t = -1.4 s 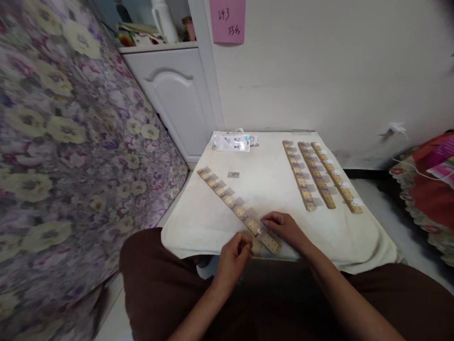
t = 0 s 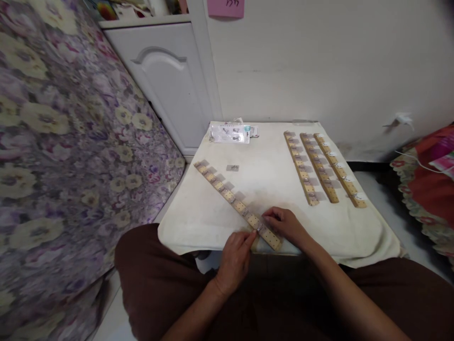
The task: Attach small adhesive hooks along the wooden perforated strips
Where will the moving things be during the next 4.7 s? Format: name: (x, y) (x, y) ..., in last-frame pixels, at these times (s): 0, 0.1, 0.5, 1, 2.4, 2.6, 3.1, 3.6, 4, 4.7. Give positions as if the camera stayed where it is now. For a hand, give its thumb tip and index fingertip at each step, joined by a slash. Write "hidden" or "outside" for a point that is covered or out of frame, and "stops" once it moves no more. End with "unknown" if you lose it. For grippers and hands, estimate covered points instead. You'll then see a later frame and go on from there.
left hand: (247, 248)/(259, 231) (247, 247)/(259, 231) (247, 247)/(258, 231) (247, 247)/(259, 231) (247, 247)/(258, 232) (247, 247)/(258, 231) (247, 246)/(258, 233) (246, 248)/(257, 233) (227, 227)/(232, 222) unknown
right hand: (267, 218)/(264, 220) (267, 218)/(264, 220) (266, 220)/(263, 219) (263, 224)/(263, 218) (263, 223)/(261, 216) (262, 224)/(261, 217) (261, 224)/(261, 216) (265, 218)/(263, 215) (271, 201)/(271, 201) (235, 168)/(235, 169)

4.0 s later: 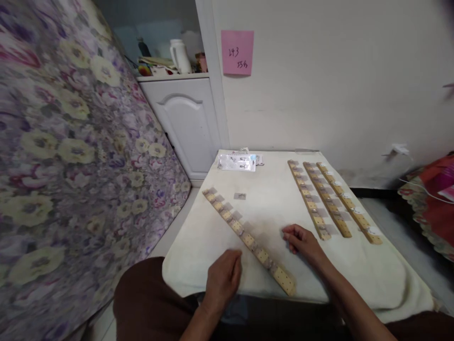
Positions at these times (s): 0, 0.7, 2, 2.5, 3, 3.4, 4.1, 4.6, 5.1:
small clear adhesive hook: (240, 196) (239, 195) (275, 262) (284, 280) (290, 276) (294, 280) (294, 283) stops
right hand: (284, 233)/(283, 232) (245, 195)/(245, 197) (286, 269)/(284, 257) (293, 282)/(298, 284) (295, 271)/(293, 267) (295, 269)/(293, 268) (295, 269)/(293, 269) (293, 272)/(291, 268) (292, 278)/(290, 267)

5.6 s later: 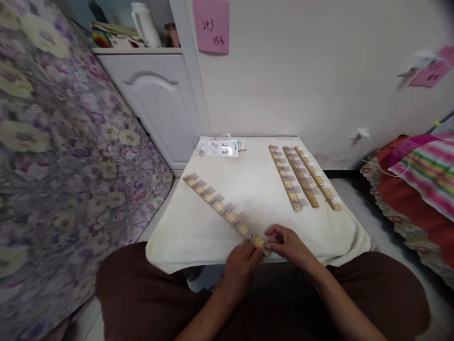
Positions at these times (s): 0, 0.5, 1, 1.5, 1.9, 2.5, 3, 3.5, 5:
wooden perforated strip: (224, 210) (224, 210) (224, 210) (224, 210) (220, 212) (218, 211) (216, 212) (215, 213) (261, 179)
small clear adhesive hook: (267, 248) (266, 249) (265, 251) (265, 251) (265, 251) (260, 254) (258, 257) (256, 257) (277, 205)
left hand: (261, 257)/(264, 254) (260, 257)/(262, 254) (253, 258)/(257, 258) (249, 260)/(252, 258) (247, 261)/(249, 258) (245, 254)/(249, 253) (243, 250)/(247, 257) (250, 253)/(252, 259) (256, 242)/(255, 244)
right hand: (267, 247)/(266, 237) (266, 246)/(266, 236) (286, 255)/(285, 256) (278, 262)/(273, 254) (270, 257)/(271, 254) (262, 254)/(261, 255) (254, 259)/(259, 259) (254, 258)/(257, 259) (274, 218)/(276, 222)

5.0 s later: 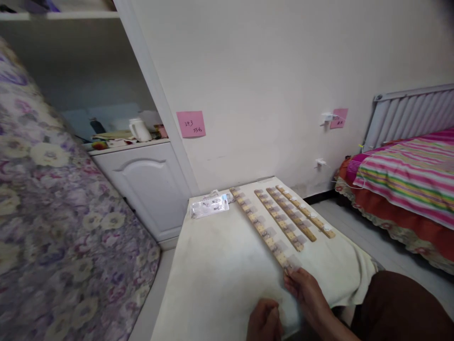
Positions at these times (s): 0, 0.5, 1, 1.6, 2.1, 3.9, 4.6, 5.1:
wooden perforated strip: (261, 228) (263, 222) (263, 220) (264, 219) (265, 218) (263, 214) stops
right hand: (286, 268)/(290, 272) (278, 250)/(283, 254) (278, 250)/(286, 254) (285, 255)/(288, 254) (289, 258)/(290, 256) unknown

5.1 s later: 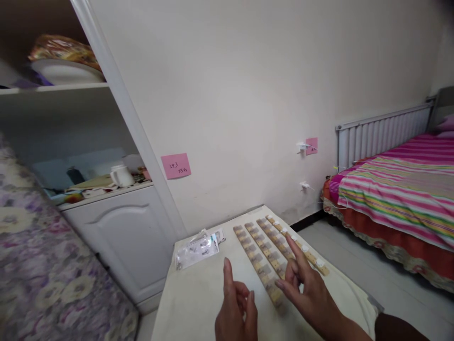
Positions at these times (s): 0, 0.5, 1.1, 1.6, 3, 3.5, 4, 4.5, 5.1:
left hand: (245, 291)/(223, 264) (225, 289)/(208, 264) (224, 298)/(207, 272) (225, 301)/(207, 275) outside outside stops
right hand: (283, 278)/(289, 237) (286, 264)/(288, 229) (281, 273)/(283, 238) (278, 277)/(281, 242) (286, 311)/(293, 315) (278, 306)/(289, 316) (279, 304)/(283, 310) (280, 304)/(278, 300) (282, 311)/(288, 310)

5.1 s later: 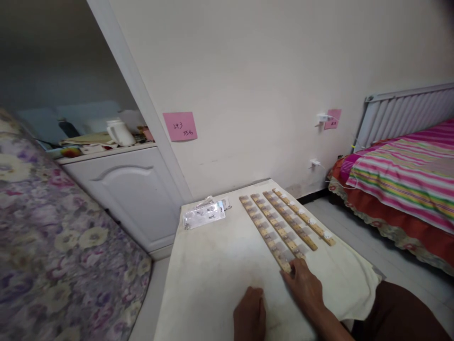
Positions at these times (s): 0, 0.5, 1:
right hand: (287, 269)/(291, 269) (282, 267)/(287, 267) (274, 266)/(279, 269)

